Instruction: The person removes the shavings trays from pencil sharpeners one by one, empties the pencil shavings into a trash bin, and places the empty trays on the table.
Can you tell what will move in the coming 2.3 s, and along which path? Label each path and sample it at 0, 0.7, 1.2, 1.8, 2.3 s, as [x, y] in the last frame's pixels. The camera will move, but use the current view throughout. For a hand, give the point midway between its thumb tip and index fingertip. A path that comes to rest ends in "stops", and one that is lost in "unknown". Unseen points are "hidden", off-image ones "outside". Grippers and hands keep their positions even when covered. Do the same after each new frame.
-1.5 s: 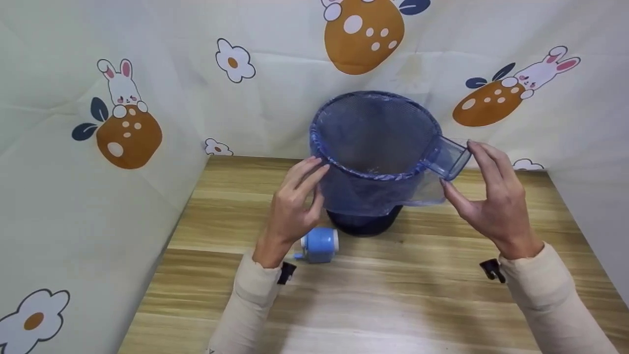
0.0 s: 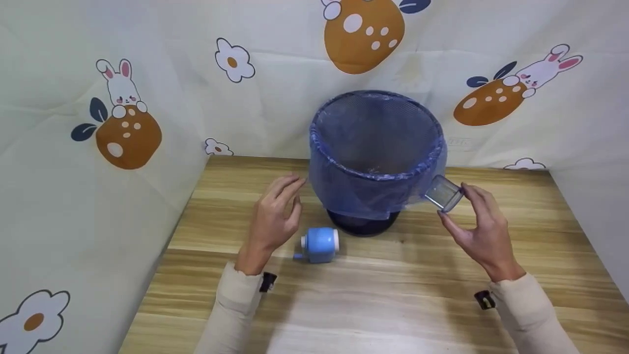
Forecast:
clear plastic shavings tray: [443, 194] [430, 217] [422, 226] [418, 238] [417, 240]
left hand: [298, 190] [295, 197] [294, 199] stops
right hand: [448, 203] [435, 224] [427, 233] [421, 243] [421, 248]

